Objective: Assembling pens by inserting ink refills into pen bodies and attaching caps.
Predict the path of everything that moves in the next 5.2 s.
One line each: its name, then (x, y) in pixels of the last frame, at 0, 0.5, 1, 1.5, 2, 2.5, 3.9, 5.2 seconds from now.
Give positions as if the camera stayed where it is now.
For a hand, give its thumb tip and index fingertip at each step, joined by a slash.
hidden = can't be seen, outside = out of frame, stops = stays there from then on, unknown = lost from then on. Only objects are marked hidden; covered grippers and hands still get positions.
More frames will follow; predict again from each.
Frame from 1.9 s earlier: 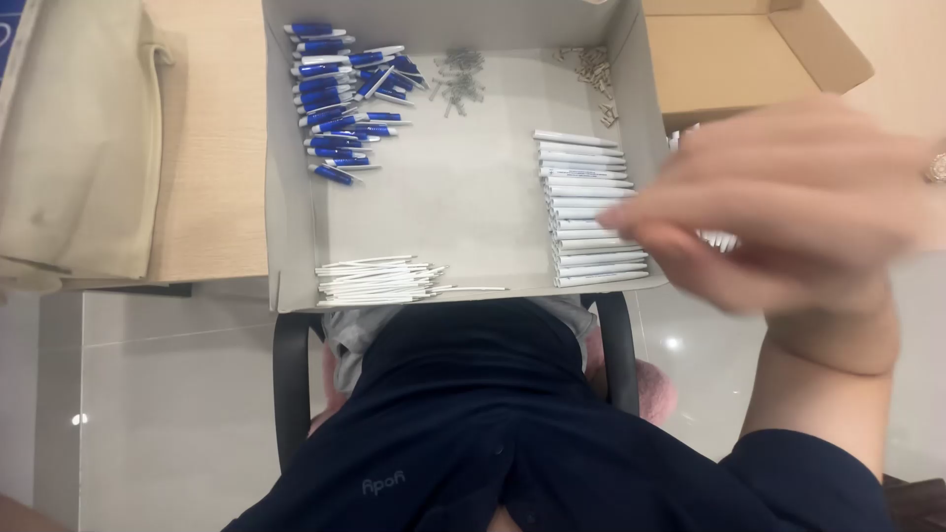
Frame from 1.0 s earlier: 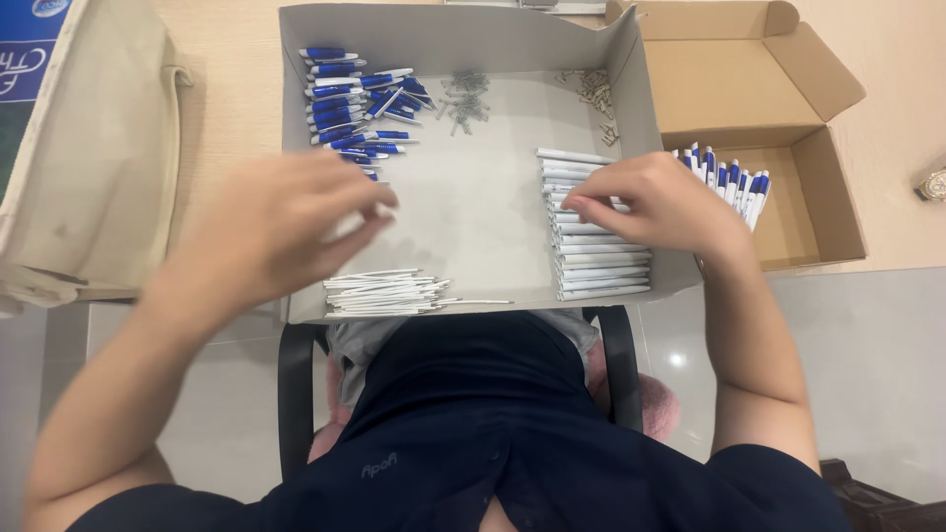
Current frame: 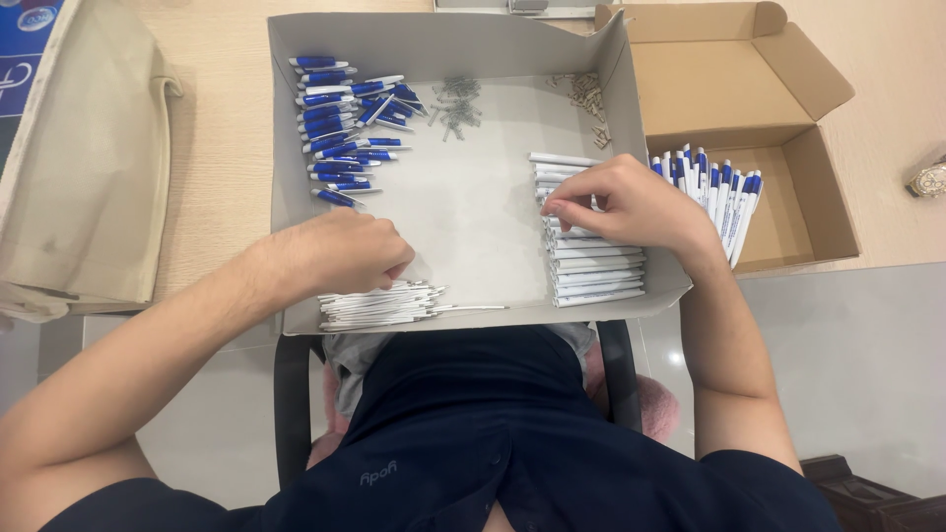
left hand: (381, 286)/(376, 280) (429, 257)/(429, 254) (520, 207)/(531, 205) (489, 137)/(491, 137) (399, 112)/(415, 118) (395, 118)/(413, 126) (423, 166)/(431, 151) (443, 164)/(449, 175)
right hand: (554, 206)/(546, 221) (552, 207)/(546, 223) (553, 222)/(540, 219) (554, 226)/(546, 224) (554, 226)/(544, 221) (550, 226)/(542, 222) (553, 217)/(544, 223) (577, 236)/(568, 236)

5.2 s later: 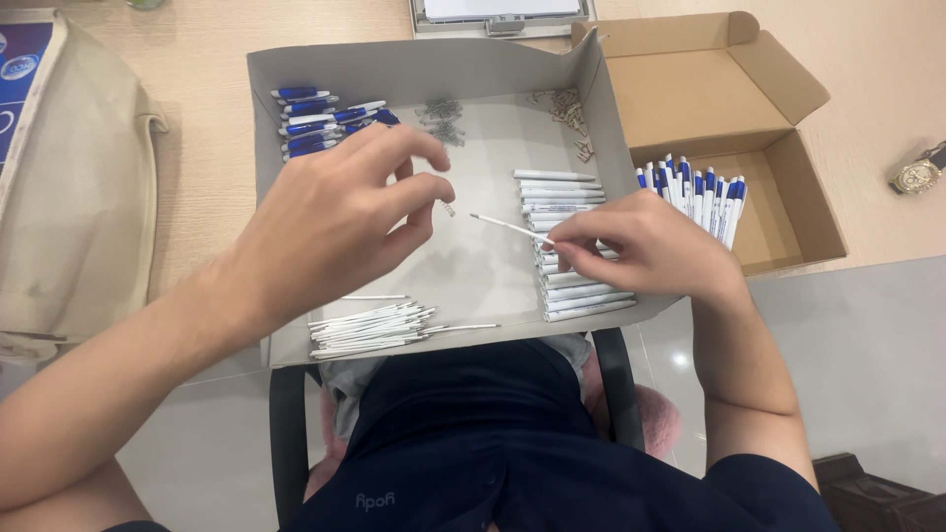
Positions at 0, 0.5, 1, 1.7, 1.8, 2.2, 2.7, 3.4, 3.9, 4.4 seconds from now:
white ink refill: (516, 228) (523, 245) (533, 252) (524, 254) (525, 252) (528, 266) (519, 289) (477, 292) (448, 286) (436, 281)
small metal spring: (448, 208) (464, 222) (477, 229) (476, 241) (482, 239) (494, 258) (500, 296) (483, 291) (476, 277) (463, 276)
left hand: (421, 188)/(426, 199) (438, 212)/(435, 215) (447, 219)/(450, 219) (449, 234)/(454, 234) (451, 234)/(452, 236) (467, 253)/(472, 257) (500, 302)/(507, 299) (479, 300)/(480, 296) (459, 292)/(449, 283) (443, 289)/(431, 280)
right hand: (559, 251)/(551, 251) (568, 264)/(554, 260) (577, 271)/(562, 266) (569, 275)/(556, 268) (569, 275)/(555, 268) (558, 278)/(542, 276) (539, 288)/(525, 288) (534, 201)/(525, 194) (539, 164)/(547, 162) (541, 165)/(546, 173)

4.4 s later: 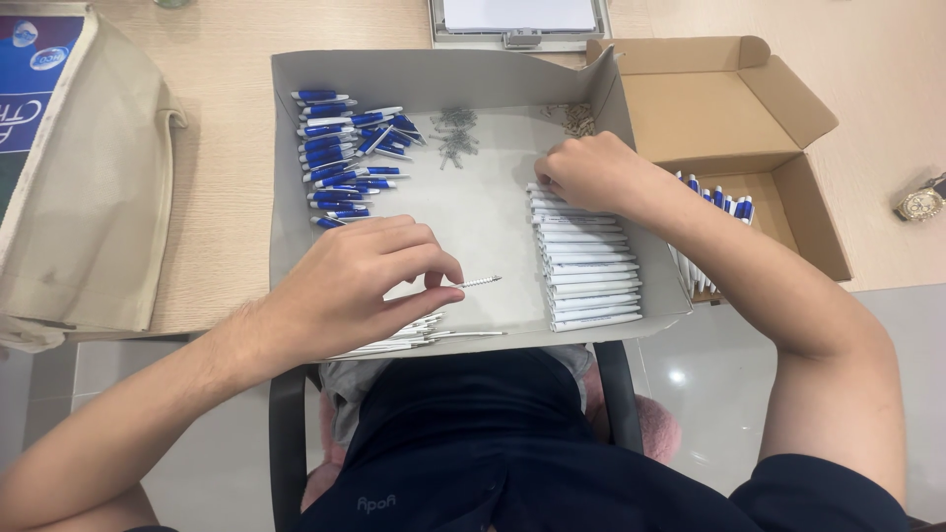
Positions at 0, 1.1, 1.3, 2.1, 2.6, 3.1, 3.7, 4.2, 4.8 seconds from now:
white pen barrel: (559, 188) (563, 277) (566, 288) (543, 303) (503, 297) (495, 285) (497, 284) (501, 287) (505, 289)
left hand: (463, 293)/(451, 283) (457, 283)/(450, 273) (463, 285)/(456, 276) (486, 304)/(469, 290) (483, 298)/(458, 287) (483, 287)/(460, 280) (486, 283)/(463, 279) (489, 289)/(469, 281) (489, 295)/(474, 292)
right hand: (555, 176)/(559, 185) (542, 274)/(535, 260) (536, 287)/(531, 271) (512, 324)/(502, 287) (580, 151)/(586, 149) (609, 127)/(599, 147) (601, 146)/(597, 155) (583, 141)/(587, 144) (532, 197)/(530, 193)

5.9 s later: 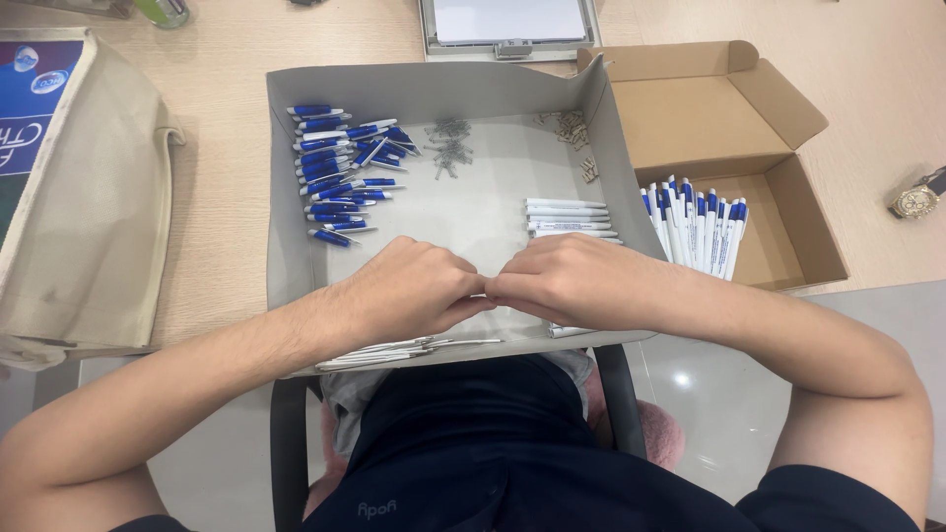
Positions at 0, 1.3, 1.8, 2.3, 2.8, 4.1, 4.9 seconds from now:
left hand: (481, 303)/(477, 298) (369, 162)/(358, 149) (367, 159)/(359, 146) (362, 155)/(356, 150) (378, 157)/(377, 138) (462, 290)/(472, 285) (473, 311)/(480, 296)
right hand: (501, 298)/(497, 297) (492, 302)/(483, 303) (496, 294)/(486, 298) (515, 279)/(495, 285) (527, 253)/(495, 260) (506, 295)/(485, 288) (503, 312)/(478, 277)

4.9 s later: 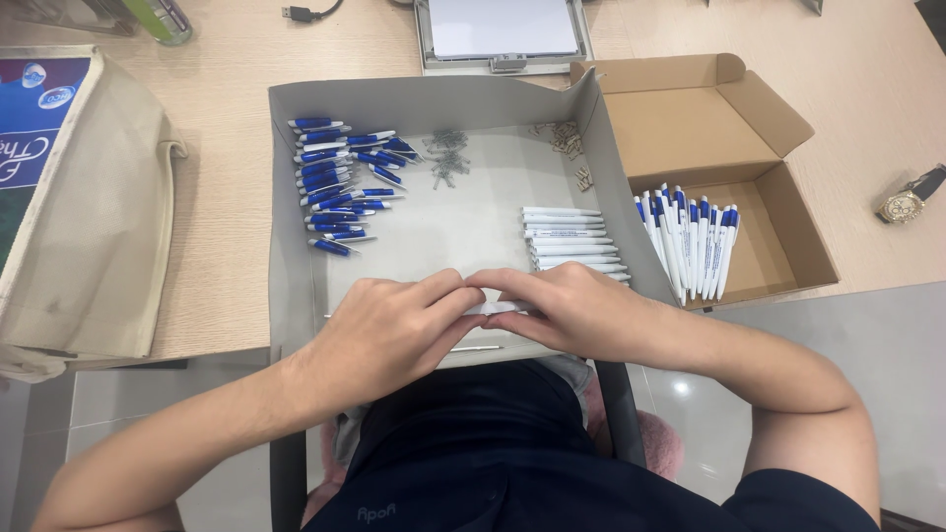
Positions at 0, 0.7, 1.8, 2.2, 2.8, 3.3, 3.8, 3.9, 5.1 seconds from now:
blue pen cap with white clip: hidden hidden (442, 310) (438, 325) (428, 327) (426, 319) (426, 321) stops
left hand: (468, 316)/(475, 302) (478, 319)/(489, 309) (431, 323)/(454, 283) (441, 332)/(464, 313) (442, 332)/(457, 313) (442, 325)/(451, 307) (444, 326)/(455, 306) (444, 326)/(455, 306) (442, 333)/(451, 314)
right hand: (498, 318)/(473, 284) (508, 331)/(473, 286) (565, 300)/(556, 287) (571, 290)/(558, 301) (568, 291)/(554, 313) (559, 301)/(552, 293) (559, 302)/(554, 296) (558, 302)/(553, 296) (563, 286)/(580, 336)

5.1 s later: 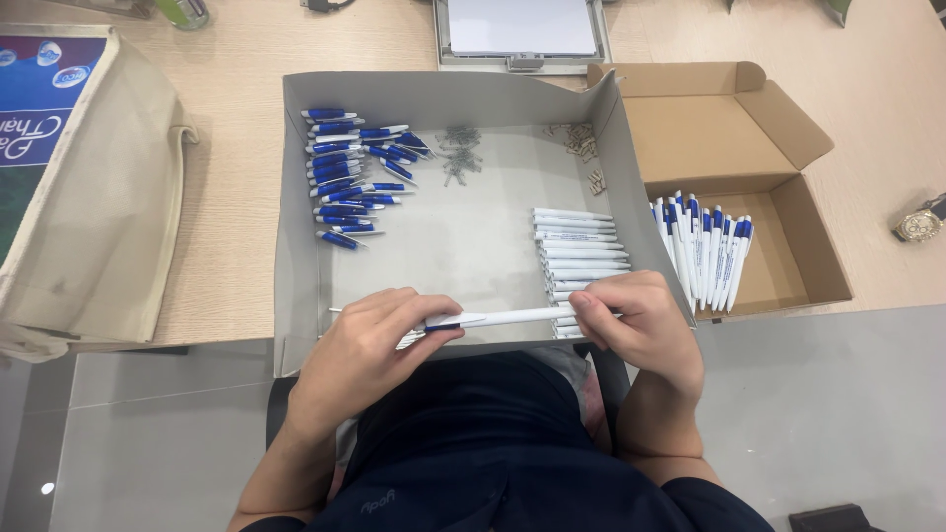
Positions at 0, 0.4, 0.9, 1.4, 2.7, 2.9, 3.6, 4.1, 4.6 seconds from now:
white pen barrel: (520, 315) (515, 306) (516, 307) (516, 310) (524, 300) (525, 301) (521, 308) (528, 297) (527, 295)
blue pen cap with white clip: (438, 325) (430, 314) (432, 318) (436, 323) (446, 317) (445, 315) (444, 317) (446, 308) (448, 307)
left hand: (451, 332)/(461, 313) (446, 319)/(457, 308) (451, 326)/(459, 311) (452, 332)/(463, 309) (445, 319)/(454, 295) (445, 320)/(452, 296) (451, 325)/(457, 301) (450, 320)/(456, 295) (444, 314)/(455, 295)
right hand: (576, 289)/(591, 341) (557, 309)/(547, 293) (553, 304)/(545, 297) (562, 294)/(553, 315) (564, 295)/(561, 286) (560, 297)/(558, 289) (568, 293)/(566, 323) (566, 295)/(558, 287) (566, 295)/(562, 287)

